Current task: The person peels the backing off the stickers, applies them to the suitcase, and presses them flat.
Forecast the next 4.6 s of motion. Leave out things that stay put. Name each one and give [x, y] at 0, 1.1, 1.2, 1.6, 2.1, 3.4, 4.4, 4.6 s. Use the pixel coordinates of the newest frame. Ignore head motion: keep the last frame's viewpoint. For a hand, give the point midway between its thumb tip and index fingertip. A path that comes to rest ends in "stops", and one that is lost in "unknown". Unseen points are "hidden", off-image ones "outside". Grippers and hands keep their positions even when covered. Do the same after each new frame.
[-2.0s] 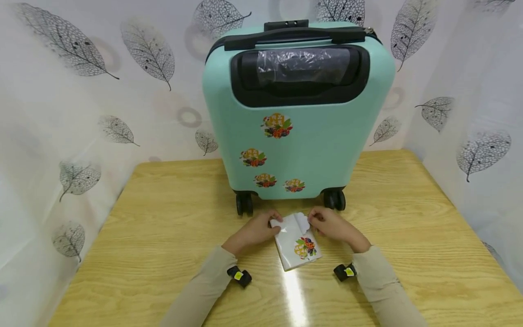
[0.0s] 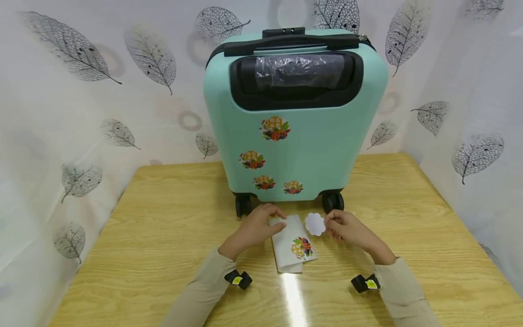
flower-shaped fruit-print sticker: [315, 224] [306, 212] [305, 212] [306, 212] [303, 209] [305, 207] [319, 192] [319, 189]
left hand: [286, 224] [302, 226] [301, 225] [299, 222] [294, 212] [295, 210] [308, 195] [309, 191]
right hand: [326, 224] [317, 215] [315, 215] [315, 213] [315, 212] [316, 212] [329, 194] [328, 192]

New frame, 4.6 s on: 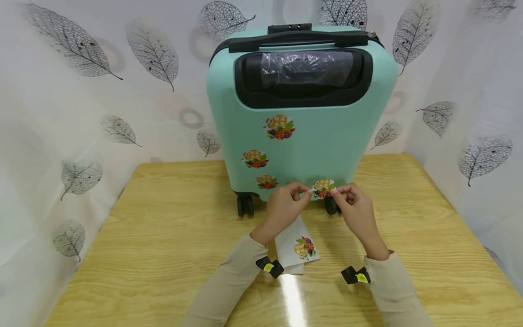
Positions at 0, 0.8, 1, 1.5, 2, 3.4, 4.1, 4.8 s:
flower-shaped fruit-print sticker: [323, 189] [326, 176] [329, 175] [331, 172] stops
left hand: [313, 192] [315, 180] [317, 178] [319, 176] [319, 176] [323, 178] [331, 170] [328, 181]
right hand: [333, 192] [336, 181] [338, 179] [340, 177] [341, 176] [338, 179] [335, 170] [337, 179]

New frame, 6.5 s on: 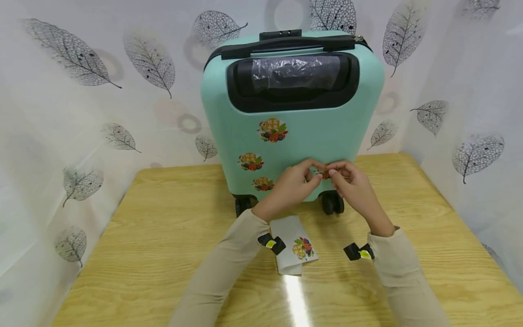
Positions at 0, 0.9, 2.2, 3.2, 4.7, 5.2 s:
left hand: [325, 172] [321, 185] [294, 213] [282, 244] [288, 242] [288, 242]
right hand: [328, 170] [330, 182] [317, 212] [301, 251] [298, 249] [297, 248]

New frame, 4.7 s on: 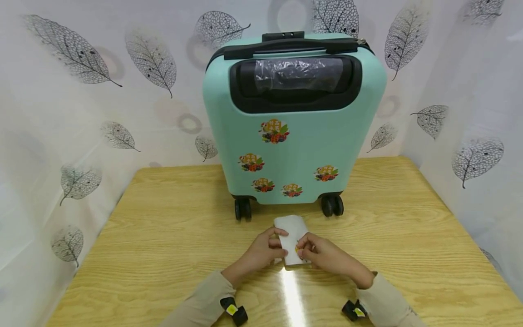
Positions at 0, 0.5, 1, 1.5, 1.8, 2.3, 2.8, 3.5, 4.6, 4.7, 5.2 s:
flower-shaped fruit-print sticker: [302, 251] [301, 250] [300, 251] [300, 250] [300, 250] [301, 248] [304, 244] [308, 243] [318, 234] stops
left hand: [288, 244] [288, 244] [287, 243] [287, 243] [288, 244] [287, 244] [283, 243] [281, 241] [277, 243] [277, 243] [277, 237]
right hand: [298, 251] [296, 250] [295, 249] [295, 248] [296, 249] [299, 249] [308, 242] [317, 241] [332, 235] stops

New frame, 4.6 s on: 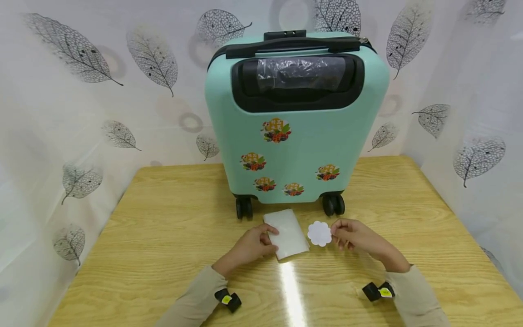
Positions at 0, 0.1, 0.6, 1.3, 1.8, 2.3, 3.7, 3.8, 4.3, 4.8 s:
flower-shaped fruit-print sticker: [320, 233] [320, 234] [320, 231] [319, 225] [315, 220] [308, 220] [308, 215] [308, 215] [308, 214] [308, 211]
left hand: [278, 242] [278, 242] [278, 236] [288, 230] [305, 231] [307, 234] [297, 217] stops
right hand: [333, 234] [333, 234] [334, 232] [332, 225] [327, 221] [320, 222] [318, 216] stops

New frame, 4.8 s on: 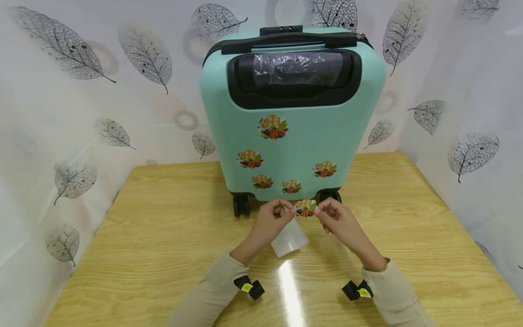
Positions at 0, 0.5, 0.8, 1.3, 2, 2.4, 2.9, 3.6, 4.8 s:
flower-shaped fruit-print sticker: [306, 208] [313, 193] [317, 176] [320, 160] [324, 146] [327, 143] stops
left hand: [295, 211] [301, 197] [306, 181] [307, 164] [311, 149] [314, 146] [317, 144] [317, 145] [316, 148]
right hand: [316, 213] [322, 198] [328, 182] [331, 164] [337, 150] [339, 147] [343, 145] [343, 146] [344, 149]

